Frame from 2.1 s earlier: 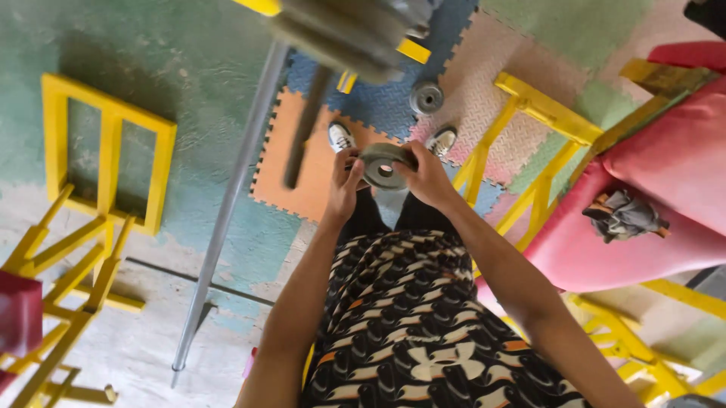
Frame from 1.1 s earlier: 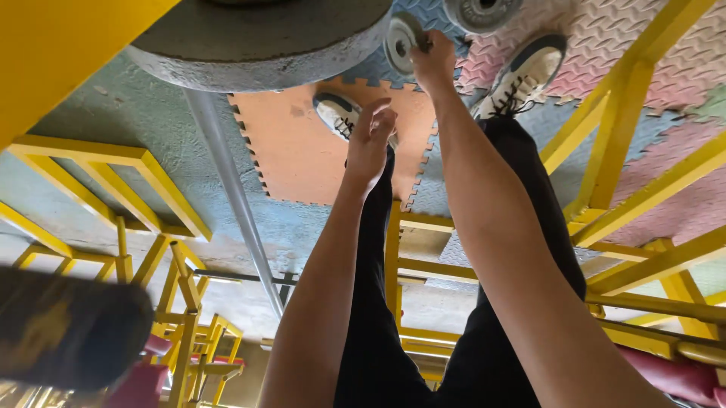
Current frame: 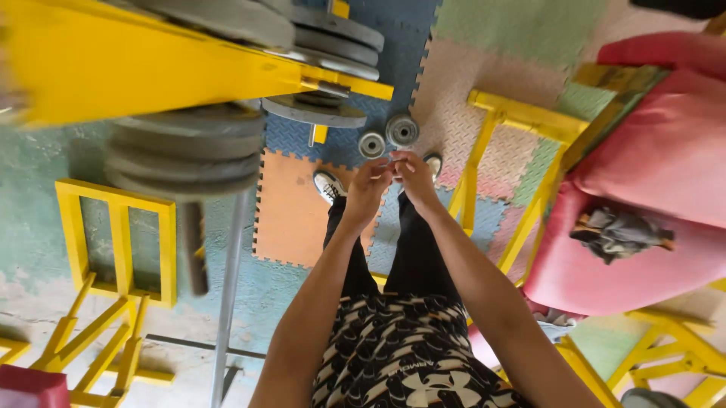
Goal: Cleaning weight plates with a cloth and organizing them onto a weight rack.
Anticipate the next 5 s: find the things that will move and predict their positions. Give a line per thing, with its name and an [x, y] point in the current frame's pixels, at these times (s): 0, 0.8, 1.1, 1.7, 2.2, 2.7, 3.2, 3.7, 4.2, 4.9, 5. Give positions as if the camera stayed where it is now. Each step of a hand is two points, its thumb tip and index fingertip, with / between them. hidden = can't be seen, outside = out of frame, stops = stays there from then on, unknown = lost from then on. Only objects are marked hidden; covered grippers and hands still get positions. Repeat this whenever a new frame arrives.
greenish gray weight plate: [181, 182] [181, 182] [194, 192] [206, 253] [235, 329] [384, 205] [446, 149] [434, 144] [438, 135] stops
left hand: [386, 172]/[386, 161] [151, 276]/[120, 230] [147, 239]/[114, 176] [152, 265]/[173, 230] [183, 315]/[217, 291] [340, 207]/[337, 190] [407, 164]/[402, 160] [410, 160]/[406, 155] [406, 154]/[405, 147] [344, 211]/[347, 191] [319, 230]/[323, 204]
right hand: [397, 163]/[391, 155] [306, 219]/[291, 192] [291, 220]/[284, 185] [245, 274]/[242, 258] [250, 365]/[247, 351] [389, 209]/[395, 198] [448, 152]/[454, 150] [445, 144]/[443, 139] [438, 150]/[436, 148] [382, 198]/[381, 195] [373, 201]/[369, 194]

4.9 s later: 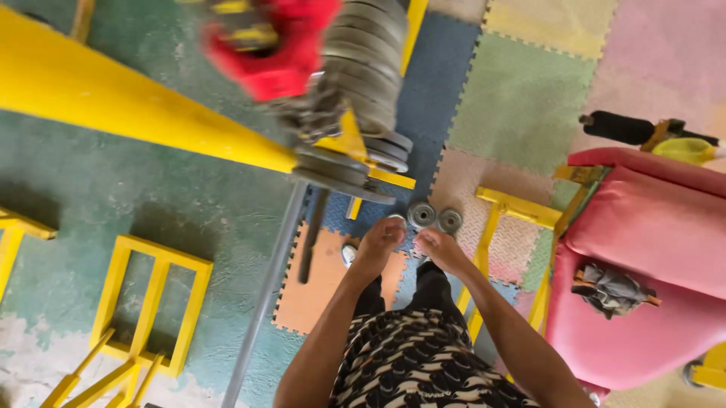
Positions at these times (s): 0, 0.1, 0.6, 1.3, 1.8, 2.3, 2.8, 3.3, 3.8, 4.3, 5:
dark blue-gray weight plate: [329, 181] [329, 181] [329, 181] [320, 224] [295, 292] [347, 292] [448, 254] [460, 222] [451, 223] stops
left hand: [398, 236]/[400, 224] [387, 239]/[389, 224] [303, 211]/[299, 188] [298, 214]/[294, 203] [270, 281]/[277, 270] [306, 287]/[334, 269] [409, 235]/[425, 241] [438, 213]/[435, 218] [440, 214]/[440, 217] [442, 215]/[442, 218] [416, 198]/[430, 200]
right hand: [417, 241]/[415, 241] [413, 239]/[409, 236] [371, 214]/[373, 193] [342, 238]/[345, 219] [313, 305]/[316, 293] [362, 297]/[371, 288] [462, 252]/[461, 251] [463, 229]/[470, 228] [456, 230]/[459, 228] [459, 232]/[461, 225] [443, 219]/[436, 215]

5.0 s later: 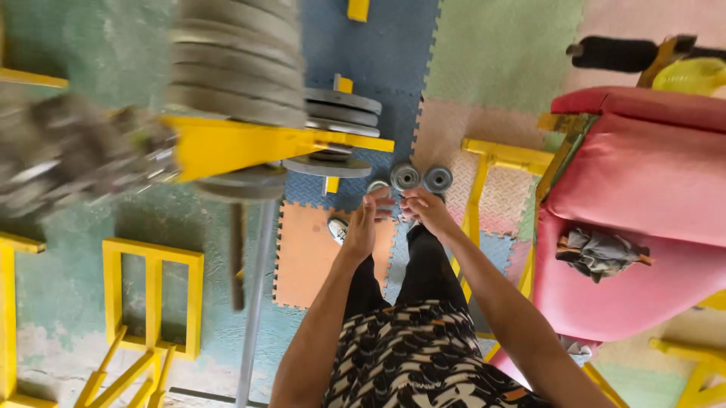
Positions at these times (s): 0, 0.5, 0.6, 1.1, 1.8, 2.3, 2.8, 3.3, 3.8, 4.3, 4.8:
small light gray weight plate: [238, 189] [238, 189] [238, 189] [241, 203] [234, 305] [286, 330] [383, 241] [387, 202] [379, 197] stops
left hand: [365, 195]/[387, 188] [264, 266]/[275, 227] [233, 250]/[231, 218] [204, 214]/[199, 201] [203, 294]/[210, 281] [260, 320]/[272, 307] [356, 242]/[355, 229] [374, 225]/[372, 221] [373, 216]/[371, 212] [375, 212]/[373, 209] [383, 209]/[382, 201]
right hand: [411, 200]/[405, 195] [338, 222]/[332, 210] [319, 226]/[310, 207] [288, 238]/[293, 199] [247, 327]/[246, 309] [293, 346]/[299, 329] [392, 243]/[399, 235] [393, 204]/[395, 203] [384, 200]/[386, 198] [390, 209]/[392, 201] [399, 205]/[398, 200]

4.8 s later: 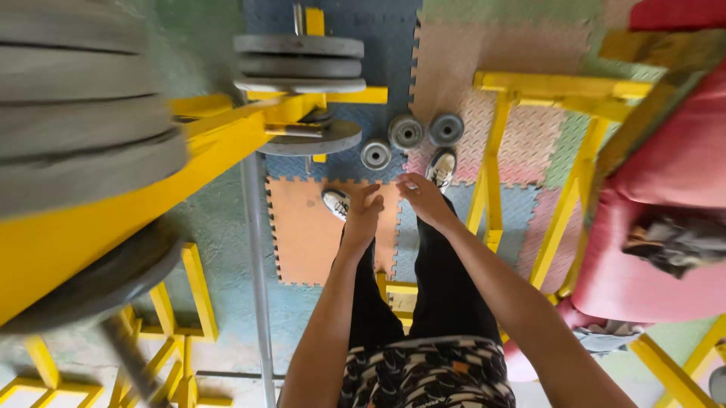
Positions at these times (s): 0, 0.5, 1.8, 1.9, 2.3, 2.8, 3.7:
dark gray weight plate: [96, 289] [96, 289] [152, 337] [155, 373] outside [328, 380] [460, 144]
left hand: [380, 199]/[378, 187] [336, 273]/[341, 250] [69, 363]/[87, 319] [79, 390]/[100, 351] outside [271, 367]/[317, 337] [434, 172]/[432, 166]
right hand: [400, 188]/[398, 180] [363, 245]/[355, 224] [214, 372]/[211, 337] outside/[191, 389] outside [341, 406]/[351, 386] [468, 149]/[473, 146]

